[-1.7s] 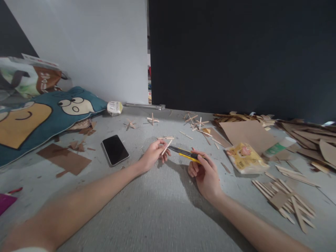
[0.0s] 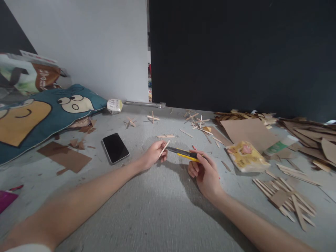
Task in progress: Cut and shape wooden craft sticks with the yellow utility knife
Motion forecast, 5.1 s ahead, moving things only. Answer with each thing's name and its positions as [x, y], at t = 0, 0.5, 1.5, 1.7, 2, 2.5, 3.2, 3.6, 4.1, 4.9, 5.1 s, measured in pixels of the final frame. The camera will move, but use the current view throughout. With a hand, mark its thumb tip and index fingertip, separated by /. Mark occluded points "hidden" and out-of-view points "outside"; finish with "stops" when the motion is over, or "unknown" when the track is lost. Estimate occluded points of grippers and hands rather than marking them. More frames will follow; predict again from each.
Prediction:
yellow and black utility knife: [186, 154] [187, 154] [188, 156] [193, 152] [205, 147] [207, 164] [197, 172] [191, 177] [207, 179] [199, 180] [199, 180]
short wooden craft stick: [165, 148] [166, 146] [169, 138] [163, 138] [165, 137] [172, 143] [173, 164] [174, 155] [175, 153] stops
left hand: [169, 144]/[166, 149] [165, 140]/[162, 147] [169, 143]/[170, 151] [165, 142]/[165, 147] [167, 142]/[167, 143] [171, 147]/[169, 148] [180, 166]/[175, 167] [182, 159]/[176, 161] [183, 161]/[177, 153] stops
right hand: [196, 154]/[192, 154] [197, 155]/[193, 154] [191, 164]/[188, 155] [203, 156]/[196, 150] [221, 154]/[212, 146] [210, 162]/[201, 162] [192, 160]/[188, 158] [185, 164]/[184, 166] [191, 166]/[186, 161] [187, 168]/[182, 162] [187, 168]/[181, 163]

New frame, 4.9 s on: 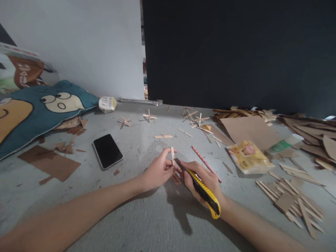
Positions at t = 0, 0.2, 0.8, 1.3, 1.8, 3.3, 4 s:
yellow and black utility knife: [201, 187] [200, 187] [200, 187] [200, 187] [199, 186] [205, 189] [200, 196]
left hand: [184, 166]/[178, 156] [183, 165]/[176, 157] [184, 165]/[176, 157] [184, 164]/[177, 157] [183, 164]/[176, 156] [181, 166]/[178, 158] [176, 172]/[178, 161]
right hand: [187, 173]/[181, 167] [186, 173]/[180, 168] [186, 173]/[180, 167] [184, 174]/[180, 167] [185, 173]/[181, 167] [188, 173]/[181, 170] [184, 175]/[176, 173]

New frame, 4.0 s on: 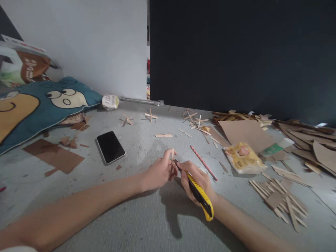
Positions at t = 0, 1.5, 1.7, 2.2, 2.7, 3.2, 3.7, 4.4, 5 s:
yellow and black utility knife: [197, 190] [204, 171] [205, 167] [208, 136] [186, 144] stops
short wooden craft stick: [172, 158] [174, 163] [173, 160] [168, 164] [163, 155] stops
left hand: [175, 169]/[177, 158] [170, 164]/[176, 160] [174, 170]/[176, 163] [174, 164]/[173, 153] [171, 165]/[170, 154] stops
right hand: [183, 171]/[176, 169] [190, 159]/[184, 159] [197, 156]/[188, 157] [193, 121]/[202, 141] [178, 131]/[185, 146] [176, 133]/[183, 150] stops

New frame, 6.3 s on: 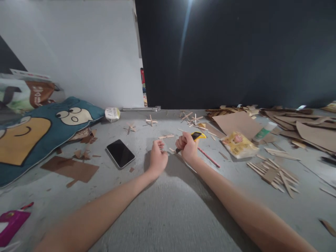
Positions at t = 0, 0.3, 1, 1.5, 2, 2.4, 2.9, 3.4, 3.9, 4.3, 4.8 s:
yellow and black utility knife: [193, 139] [188, 141] [189, 138] [187, 142] [187, 139] [191, 136] [191, 136] [188, 137] [184, 141] [185, 141] [179, 144]
right hand: [181, 132]/[189, 143] [175, 135]/[184, 145] [175, 133]/[183, 144] [174, 135]/[183, 147] [175, 133]/[184, 144] [176, 133]/[186, 143] [176, 133]/[185, 143] [173, 135]/[183, 143] [171, 136]/[180, 145] [169, 138]/[178, 148] [165, 142]/[175, 150]

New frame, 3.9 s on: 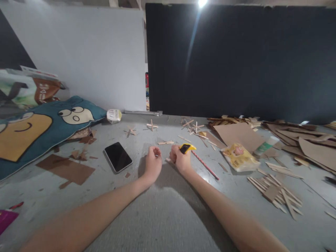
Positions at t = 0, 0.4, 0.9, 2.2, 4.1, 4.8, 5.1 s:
yellow and black utility knife: [184, 149] [184, 150] [179, 152] [196, 166] [207, 168] [195, 172] [194, 173]
short wooden craft stick: [169, 160] [169, 160] hidden [173, 152] stops
left hand: [158, 157]/[158, 151] [158, 157]/[158, 151] [158, 156]/[158, 151] [175, 161]/[174, 156] [176, 160]/[171, 151] [178, 160]/[173, 154] [177, 160]/[173, 154]
right hand: [171, 143]/[180, 153] [169, 145]/[177, 156] [165, 149]/[174, 158] [187, 163]/[181, 160] [198, 160]/[188, 156] [186, 165]/[178, 161] [185, 166]/[177, 161]

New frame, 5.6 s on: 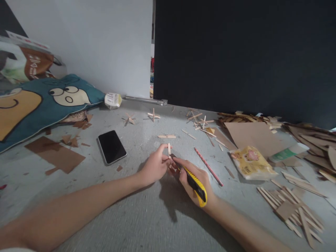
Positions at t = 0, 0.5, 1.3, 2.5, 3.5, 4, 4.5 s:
yellow and black utility knife: [193, 182] [191, 183] [197, 182] [196, 142] [198, 146] [196, 147] [195, 148]
left hand: [176, 159]/[174, 150] [174, 160]/[173, 151] [177, 160]/[177, 149] [159, 151]/[164, 146] [157, 149]/[159, 143] stops
right hand: [181, 170]/[172, 161] [180, 170]/[170, 163] [186, 169]/[176, 162] [187, 131]/[193, 147] [184, 139]/[195, 152] [182, 140]/[193, 152] [181, 143]/[192, 155]

